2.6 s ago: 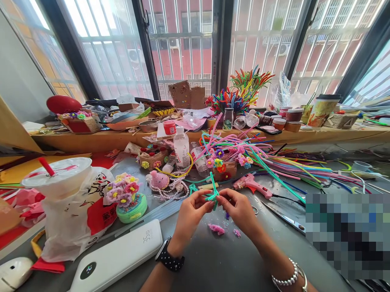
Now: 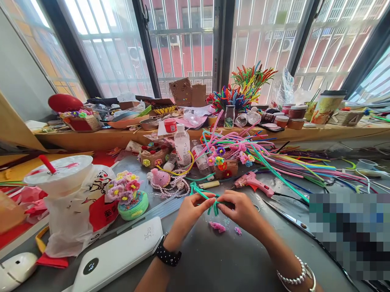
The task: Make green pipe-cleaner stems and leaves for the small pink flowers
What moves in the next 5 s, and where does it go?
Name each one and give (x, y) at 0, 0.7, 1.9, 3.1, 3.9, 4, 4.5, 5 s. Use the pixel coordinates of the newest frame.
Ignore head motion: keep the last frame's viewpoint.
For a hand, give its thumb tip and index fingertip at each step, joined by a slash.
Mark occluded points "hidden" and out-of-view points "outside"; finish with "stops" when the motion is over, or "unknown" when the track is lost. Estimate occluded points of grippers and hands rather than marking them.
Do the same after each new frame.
green pipe-cleaner stem: (205, 196) (207, 196) (204, 197) (206, 196) (216, 188) stops
twisted green pipe-cleaner leaf: (214, 204) (213, 203) (211, 203) (210, 202) (215, 197) stops
left hand: (216, 201)/(217, 199) (215, 199)/(214, 195) (216, 204)/(217, 196) (215, 207)/(215, 215) (214, 199)/(215, 196) (215, 200)/(215, 198) (213, 198)/(215, 196) (209, 201)/(216, 192)
right hand: (218, 203)/(214, 206) (217, 202)/(215, 205) (216, 200)/(213, 203) (213, 200)/(214, 207) (218, 193)/(219, 206) stops

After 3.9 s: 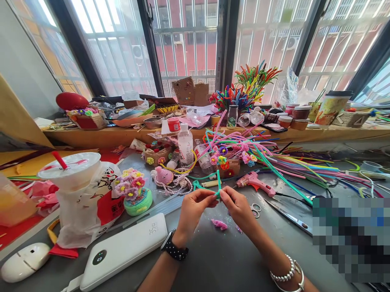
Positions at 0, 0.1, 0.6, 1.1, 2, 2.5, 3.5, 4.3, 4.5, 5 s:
green pipe-cleaner stem: (219, 187) (220, 186) (221, 185) (220, 185) (216, 189) (210, 191) (211, 190) (210, 186) (211, 186) (214, 187)
twisted green pipe-cleaner leaf: (218, 195) (218, 197) (219, 196) (218, 195) (219, 198) (216, 195) (214, 196) (208, 195) (210, 196) (215, 194)
left hand: (218, 197)/(217, 195) (218, 198)/(218, 196) (216, 196)/(218, 194) (212, 199)/(219, 191) (223, 205)/(221, 204) (220, 203)/(219, 195) (213, 193)/(213, 189) (209, 191)/(209, 186) (212, 192)/(210, 185) (214, 193)/(217, 191)
right hand: (221, 192)/(222, 204) (220, 192)/(223, 207) (221, 191)/(222, 206) (221, 192)/(220, 205) (221, 194)/(221, 200) (219, 198)/(216, 198) (225, 191)/(223, 190) (211, 197)/(208, 204) (210, 198)/(206, 202) (211, 199)/(209, 208)

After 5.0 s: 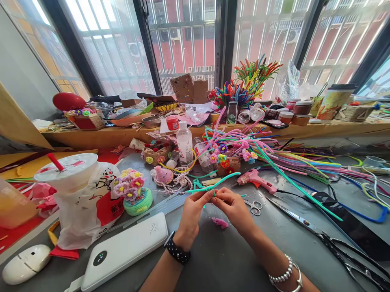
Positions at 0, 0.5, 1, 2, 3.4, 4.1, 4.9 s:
green pipe-cleaner stem: (214, 186) (218, 190) (219, 191) (215, 198) (227, 204) (229, 202) (219, 191)
twisted green pipe-cleaner leaf: (214, 193) (217, 196) (218, 197) hidden (221, 203) (221, 200) (215, 191)
left hand: (214, 192)/(216, 189) (218, 195)/(220, 189) (219, 195)/(223, 198) (218, 204)/(223, 210) (221, 205)/(220, 219) (221, 201)/(221, 217) (213, 191)/(214, 191)
right hand: (210, 198)/(209, 207) (222, 190)/(219, 188) (220, 191)/(218, 192) (217, 202)/(223, 206) (220, 196)/(229, 210) (221, 192)/(226, 208) (220, 192)/(220, 196)

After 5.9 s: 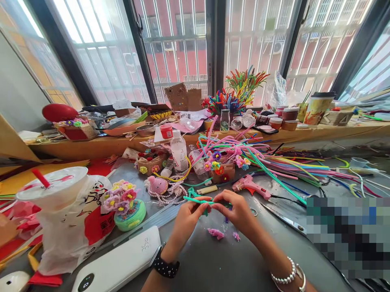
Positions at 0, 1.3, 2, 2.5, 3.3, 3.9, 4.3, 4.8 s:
green pipe-cleaner stem: (207, 202) (184, 193) (184, 190) (172, 187) (208, 203) (217, 211) (216, 209) (214, 207)
green pipe-cleaner piece: hidden (220, 202) (219, 201) (217, 195) (216, 209) (220, 211) (219, 204) (220, 201)
left hand: (209, 203)/(212, 201) (192, 193)/(193, 186) (189, 191)/(190, 186) (176, 189)/(179, 187) (213, 204)/(214, 208) (218, 214)/(222, 212) (218, 214)/(220, 218) (216, 211)/(218, 215)
right hand: (213, 204)/(214, 206) (210, 262)/(202, 264) (242, 204)/(235, 206) (236, 198)/(234, 199) (238, 193)/(237, 195) (237, 190)/(235, 193) (226, 196)/(225, 188) (244, 178)/(242, 179)

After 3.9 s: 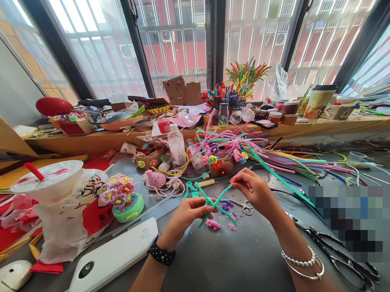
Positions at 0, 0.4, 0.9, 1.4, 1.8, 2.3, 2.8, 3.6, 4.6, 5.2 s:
green pipe-cleaner stem: (213, 204) (212, 201) (210, 200) (196, 187) (205, 195) (211, 198) (211, 200) (212, 200) (205, 193) (201, 191)
green pipe-cleaner piece: (216, 203) (215, 197) (216, 193) (198, 180) (211, 188) (215, 192) (213, 195) (214, 196) (209, 194) (205, 196)
left hand: (214, 206)/(218, 204) (214, 206)/(216, 210) (212, 203)/(214, 207) (198, 191)/(200, 191) (209, 198)/(212, 196) (211, 198)/(217, 199) (212, 201)/(215, 198) (213, 204)/(218, 202) (210, 198)/(213, 205) (209, 198)/(213, 201)
right hand: (233, 183)/(232, 186) (222, 189)/(221, 181) (240, 171)/(239, 172) (231, 178)/(230, 183) (212, 193)/(212, 194) (215, 190)/(215, 195) (214, 190)/(214, 194) (216, 190)/(219, 195) (215, 195)/(208, 190) (213, 196)/(203, 187)

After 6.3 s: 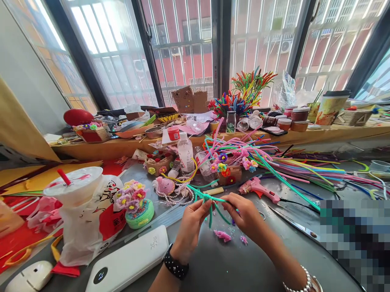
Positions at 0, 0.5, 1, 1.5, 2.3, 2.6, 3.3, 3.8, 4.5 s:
green pipe-cleaner stem: (206, 195) (211, 199) (212, 200) (212, 200) (216, 203) (217, 204) (223, 221) (219, 212) (218, 203)
green pipe-cleaner piece: (211, 202) (210, 204) (212, 207) (212, 206) (214, 201) (214, 203) (220, 219) (214, 213) (214, 207)
left hand: (213, 202)/(217, 200) (213, 202)/(217, 202) (214, 202)/(219, 205) (216, 203)/(220, 212) (215, 207)/(220, 209) (215, 207)/(222, 207) (223, 225)/(230, 233) (220, 214)/(227, 221) (218, 208)/(222, 211)
right hand: (224, 205)/(217, 204) (225, 208)/(216, 201) (224, 207)/(218, 204) (224, 208)/(219, 206) (223, 207)/(217, 208) (225, 208)/(219, 209) (228, 213)/(228, 215) (223, 208)/(225, 213) (230, 195)/(226, 197)

